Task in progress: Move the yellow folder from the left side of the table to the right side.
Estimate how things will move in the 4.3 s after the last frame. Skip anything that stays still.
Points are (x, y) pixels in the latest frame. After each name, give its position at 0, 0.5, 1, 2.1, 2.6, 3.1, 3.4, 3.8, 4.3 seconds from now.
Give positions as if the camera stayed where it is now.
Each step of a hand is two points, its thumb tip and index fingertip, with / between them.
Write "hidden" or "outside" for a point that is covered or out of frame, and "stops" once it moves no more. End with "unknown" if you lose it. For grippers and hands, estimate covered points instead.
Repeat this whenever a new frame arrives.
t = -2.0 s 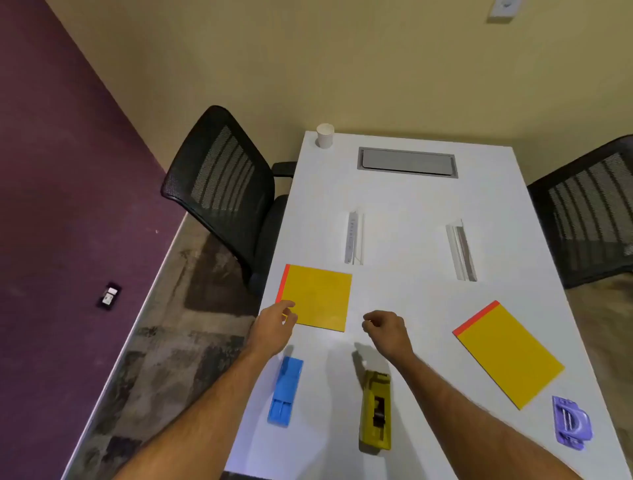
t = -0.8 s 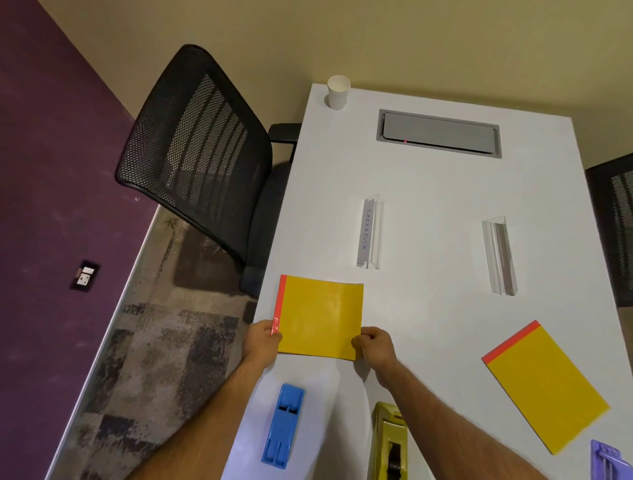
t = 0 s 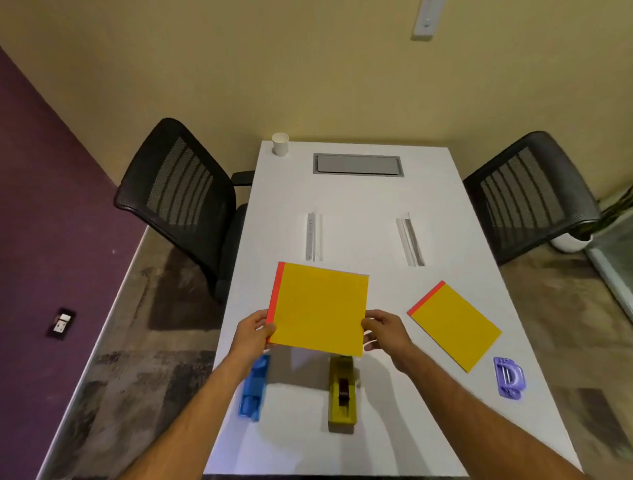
yellow folder with red edge: (318, 308) (424, 382) (533, 398) (595, 283) (563, 211) (514, 159) (494, 147) (465, 139) (433, 142)
left hand: (272, 326)/(275, 314) (372, 408)/(372, 386) (471, 399)/(470, 383) (588, 296)/(583, 281) (566, 224)/(555, 206) (522, 165)/(511, 153) (509, 150)/(496, 144) (480, 141)/(468, 140) (439, 142)/(430, 140)
right hand: (366, 325)/(360, 320) (496, 417)/(488, 405) (618, 450)/(602, 443) outside (621, 199)/(616, 192) (560, 138)/(553, 135) (531, 121)/(524, 120) (498, 113)/(497, 117) (462, 131)/(465, 125)

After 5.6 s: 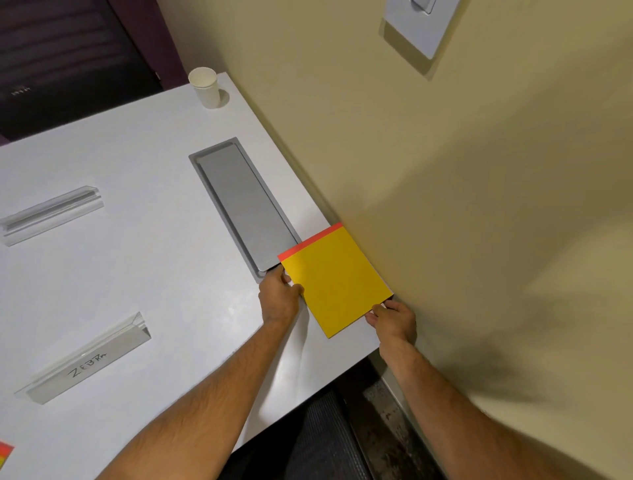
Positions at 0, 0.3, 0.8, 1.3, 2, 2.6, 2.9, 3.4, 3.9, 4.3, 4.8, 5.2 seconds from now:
yellow folder with red edge: (4, 454) (4, 454) (4, 454) (4, 454) (4, 454) (4, 454) (4, 454) outside (21, 460) (22, 459) outside outside
left hand: (301, 291)/(295, 283) (295, 316)/(277, 289) outside/(121, 412) outside outside outside outside outside outside outside outside outside
right hand: (375, 309)/(383, 305) (349, 322)/(362, 302) outside/(212, 395) outside unknown

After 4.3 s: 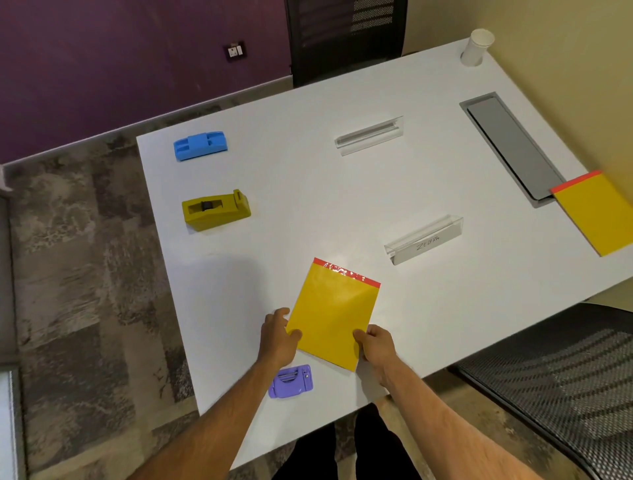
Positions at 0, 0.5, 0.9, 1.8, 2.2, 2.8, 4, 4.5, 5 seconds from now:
yellow folder with red edge: (332, 313) (336, 296) (352, 289) (429, 271) (481, 259) (562, 231) (569, 225) (561, 226) (577, 220)
left hand: (296, 332)/(287, 312) (294, 302)/(282, 287) (301, 268)/(290, 249) (407, 270)/(414, 255) (479, 262)/(486, 247) (572, 203)/(570, 181) (562, 187)/(572, 186) (554, 186)/(559, 185) (586, 189)/(582, 184)
right hand: (357, 336)/(361, 341) (375, 312)/(364, 305) (404, 309)/(388, 301) (558, 327)/(556, 307) (618, 311)/(608, 308) outside outside outside outside

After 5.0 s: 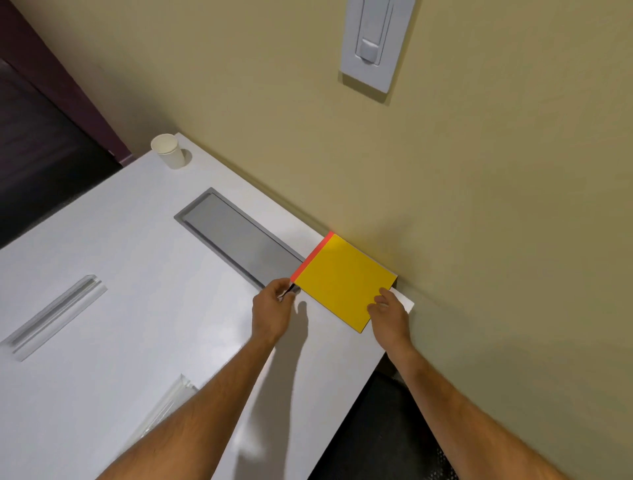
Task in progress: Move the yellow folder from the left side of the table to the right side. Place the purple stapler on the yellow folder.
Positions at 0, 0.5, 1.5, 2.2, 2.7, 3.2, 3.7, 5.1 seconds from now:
left hand: (291, 292)/(290, 283) (234, 406)/(222, 366) outside outside outside outside outside outside
right hand: (368, 310)/(374, 296) (273, 409)/(288, 358) outside outside outside outside outside outside

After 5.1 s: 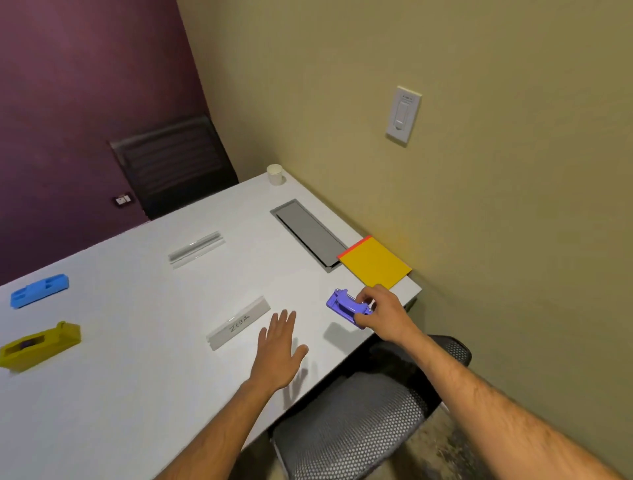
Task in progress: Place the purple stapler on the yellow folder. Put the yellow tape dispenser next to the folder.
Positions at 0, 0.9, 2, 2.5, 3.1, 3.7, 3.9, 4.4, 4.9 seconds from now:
purple stapler: (348, 307) (377, 269) (344, 237) stops
left hand: (302, 342)/(290, 311) (325, 306)/(315, 290) (324, 308)/(314, 290) (325, 307)/(314, 290) (324, 305)/(314, 288) (288, 326)/(270, 300) (265, 350)/(241, 320) outside outside
right hand: (359, 324)/(359, 309) (384, 277)/(384, 269) (355, 240)/(351, 233) (356, 236)/(347, 232) (354, 254)/(347, 238) (306, 299)/(309, 267) (281, 327)/(283, 288) outside/(161, 424) outside

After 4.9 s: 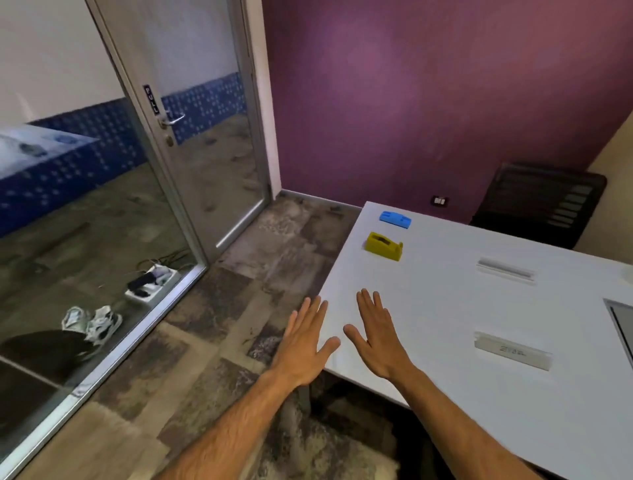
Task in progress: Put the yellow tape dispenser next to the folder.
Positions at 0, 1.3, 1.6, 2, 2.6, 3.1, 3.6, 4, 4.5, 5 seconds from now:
yellow tape dispenser: (383, 246) (383, 246) (383, 246) (383, 246) (383, 246) (382, 246) (383, 242) (368, 254) (362, 294) (422, 329)
left hand: (334, 332)/(320, 296) (299, 205)/(305, 193) (322, 206)/(330, 192) (343, 214)/(355, 200) (367, 236)/(379, 225) (369, 247)/(378, 239) (368, 241)/(382, 232) (348, 252)/(366, 242) (334, 292)/(357, 274) (397, 329)/(421, 306)
right hand: (342, 323)/(356, 289) (304, 195)/(326, 192) (330, 201)/(353, 196) (353, 208)/(377, 208) (388, 236)/(400, 243) (392, 244)/(400, 249) (390, 244)/(397, 247) (374, 259)/(388, 262) (372, 300)/(390, 305) (443, 340)/(465, 347)

